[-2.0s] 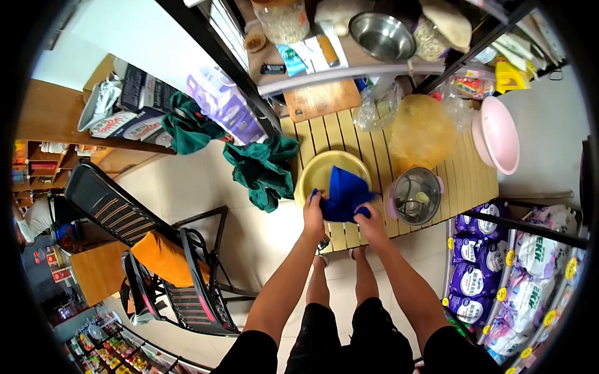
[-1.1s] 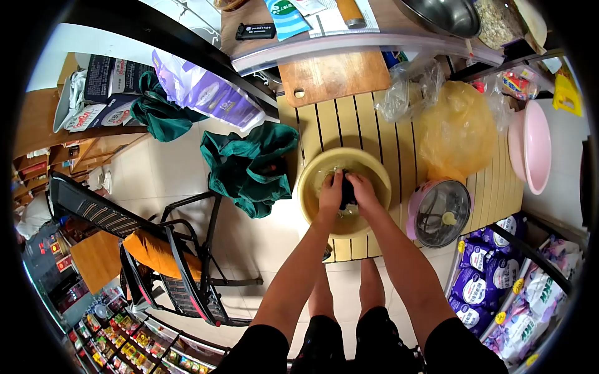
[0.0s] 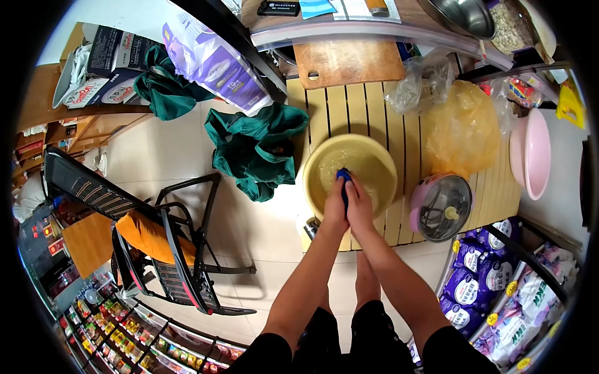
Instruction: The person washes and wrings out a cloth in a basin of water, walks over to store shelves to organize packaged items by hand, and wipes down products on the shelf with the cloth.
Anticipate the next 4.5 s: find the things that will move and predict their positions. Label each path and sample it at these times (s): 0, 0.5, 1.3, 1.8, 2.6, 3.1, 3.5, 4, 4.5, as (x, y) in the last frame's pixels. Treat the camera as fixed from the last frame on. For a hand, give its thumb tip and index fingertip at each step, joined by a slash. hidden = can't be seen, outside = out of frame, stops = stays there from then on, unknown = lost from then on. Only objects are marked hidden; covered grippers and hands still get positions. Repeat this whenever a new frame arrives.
blue cloth: (344, 182) (340, 176) (349, 167) (351, 195) (354, 195) (352, 195) (352, 195) (359, 261) (388, 272)
left hand: (338, 179)/(347, 173) (335, 184)/(348, 181) (344, 179)/(341, 178) (344, 184)/(349, 177) (363, 187)/(362, 179) (349, 186)/(359, 185) (345, 188)/(357, 186) (328, 218)/(349, 214) (384, 255)/(381, 226)
right hand: (349, 184)/(349, 174) (341, 183)/(343, 171) (346, 184)/(350, 168) (348, 205)/(353, 193) (371, 186)/(362, 185) (362, 181)/(353, 184) (358, 182)/(355, 187) (386, 255)/(374, 237) (400, 241)/(372, 237)

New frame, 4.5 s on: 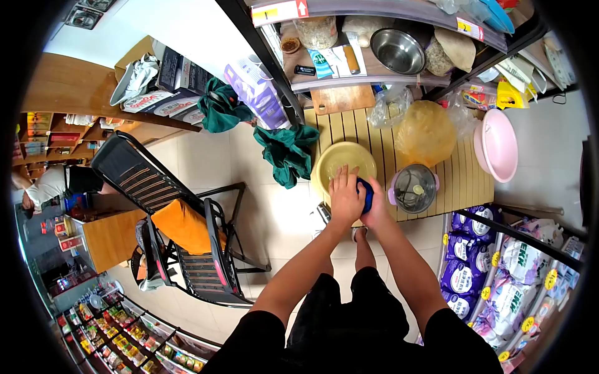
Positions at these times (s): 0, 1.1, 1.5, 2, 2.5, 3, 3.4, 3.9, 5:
blue cloth: (365, 194) (358, 209) (354, 216) (305, 325) (295, 373) outside outside outside outside
left hand: (360, 183)/(357, 169) (351, 172)/(354, 166) (346, 209)/(347, 198) (291, 326)/(284, 305) outside/(279, 369) outside outside outside outside
right hand: (368, 177)/(354, 177) (354, 165)/(345, 169) (365, 203)/(355, 185) (322, 318)/(300, 279) outside/(268, 350) outside outside outside outside

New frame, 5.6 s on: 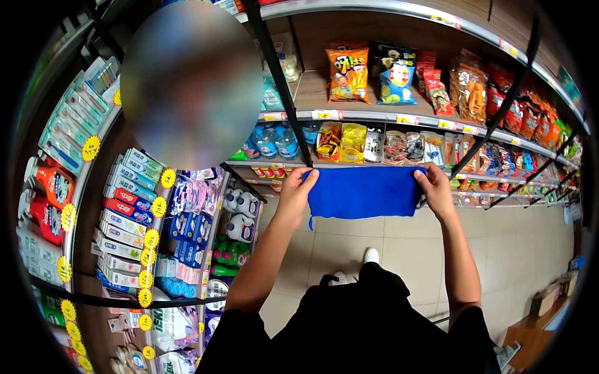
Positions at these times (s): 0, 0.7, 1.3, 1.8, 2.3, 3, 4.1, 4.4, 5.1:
blue cloth: (363, 192) (338, 119) (307, 128) (281, 110) (302, 123) (318, 94) (311, 96) stops
teal sachet: hidden hidden hidden hidden hidden hidden (207, 93) (213, 92) (222, 88)
left hand: (317, 172)/(318, 170) (333, 122)/(329, 117) (290, 115)/(293, 114) (277, 111)/(281, 106) (294, 102)/(299, 103) (315, 82)/(314, 77) (211, 108)/(209, 103) (215, 96)/(210, 90) (217, 92)/(226, 90)
right hand: (416, 172)/(416, 171) (344, 130)/(336, 119) (321, 121)/(326, 124) (277, 128)/(281, 111) (300, 130)/(306, 130) (316, 101)/(325, 99) (252, 148)/(258, 147) (245, 145)/(250, 143) (233, 105)/(237, 105)

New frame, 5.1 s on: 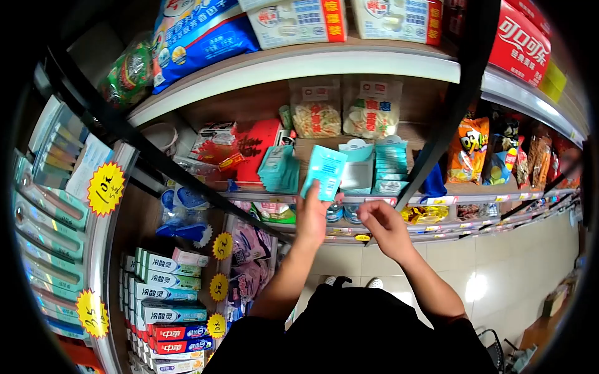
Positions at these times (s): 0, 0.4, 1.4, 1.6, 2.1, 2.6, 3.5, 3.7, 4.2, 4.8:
teal sachet: (324, 173) (365, 190) (357, 166) (356, 160) (354, 160) (351, 158) (350, 159) (350, 159) (350, 159) hidden
teal sachet: (275, 161) (275, 161) (275, 161) (275, 161) (275, 161) (275, 161) (275, 161) (275, 161) (270, 155) (351, 154)
left hand: (316, 182)/(326, 174) (357, 202)/(343, 175) (350, 161)/(348, 155) (350, 157)/(347, 151) (348, 152)/(344, 139) (348, 156)/(339, 138) (307, 157)/(299, 145) (263, 159)/(253, 151) (260, 157)/(259, 154) (337, 160)/(333, 160)
right hand: (361, 217)/(360, 211) (371, 186)/(370, 187) (347, 207)/(350, 196) (347, 200)/(351, 186) (350, 202)/(353, 194) (343, 186)/(348, 180) (344, 186)/(346, 167) (342, 184)/(345, 168) (339, 183)/(347, 169) (337, 190)/(347, 183)

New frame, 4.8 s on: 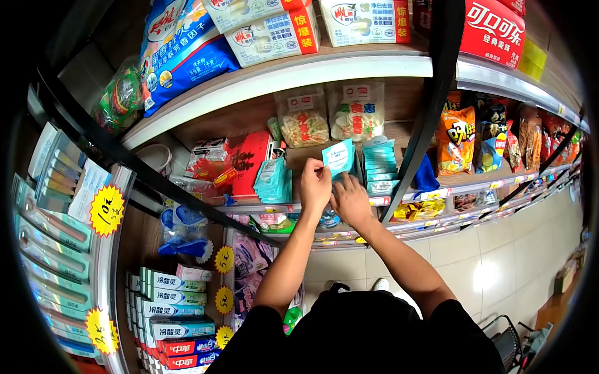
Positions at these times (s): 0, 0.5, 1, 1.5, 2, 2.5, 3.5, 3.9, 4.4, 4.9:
teal sachet: (270, 174) (270, 174) (270, 174) (270, 174) (272, 173) (269, 174) (340, 164) (348, 167) (340, 168) (340, 160)
left hand: (327, 166)/(323, 166) (333, 168)/(328, 167) (332, 165)/(323, 157) (334, 161)/(324, 151) (269, 171)/(261, 165) (264, 175)/(258, 172) (337, 172)/(332, 164) (334, 168)/(330, 169) (333, 174)/(324, 165) (337, 163)/(325, 153)
right hand: (330, 195)/(339, 187) (337, 191)/(342, 186) (336, 190)/(340, 184) (334, 192)/(339, 179) (332, 198)/(337, 187) (328, 204)/(332, 193) (343, 201)/(346, 178) (337, 200)/(342, 178) (334, 193)/(338, 178) (332, 190)/(342, 174)

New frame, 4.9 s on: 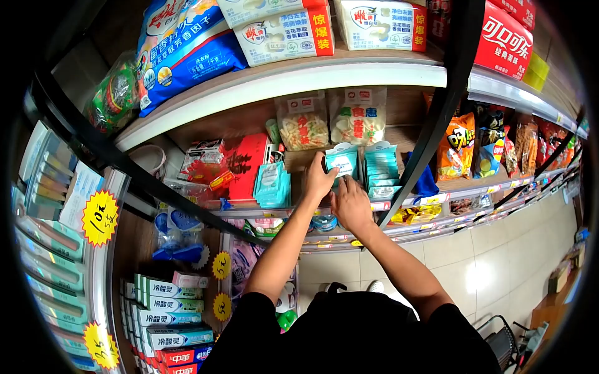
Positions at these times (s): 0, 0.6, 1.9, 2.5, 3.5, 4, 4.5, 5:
teal sachet: (270, 177) (270, 177) (270, 177) (271, 178) (345, 169) (350, 175) (347, 168) (346, 167)
left hand: (338, 168)/(326, 157) (338, 169)/(322, 156) (327, 169)/(316, 157) (268, 179)/(256, 173) (337, 173)/(333, 170) (340, 179)/(334, 176) (339, 171)/(326, 156) (340, 169)/(324, 152)
right hand: (333, 195)/(343, 179) (335, 192)/(344, 171) (335, 208)/(338, 191) (327, 218)/(331, 210) (340, 207)/(347, 189) (339, 204)/(346, 185) (333, 203)/(344, 186) (333, 202)/(344, 187)

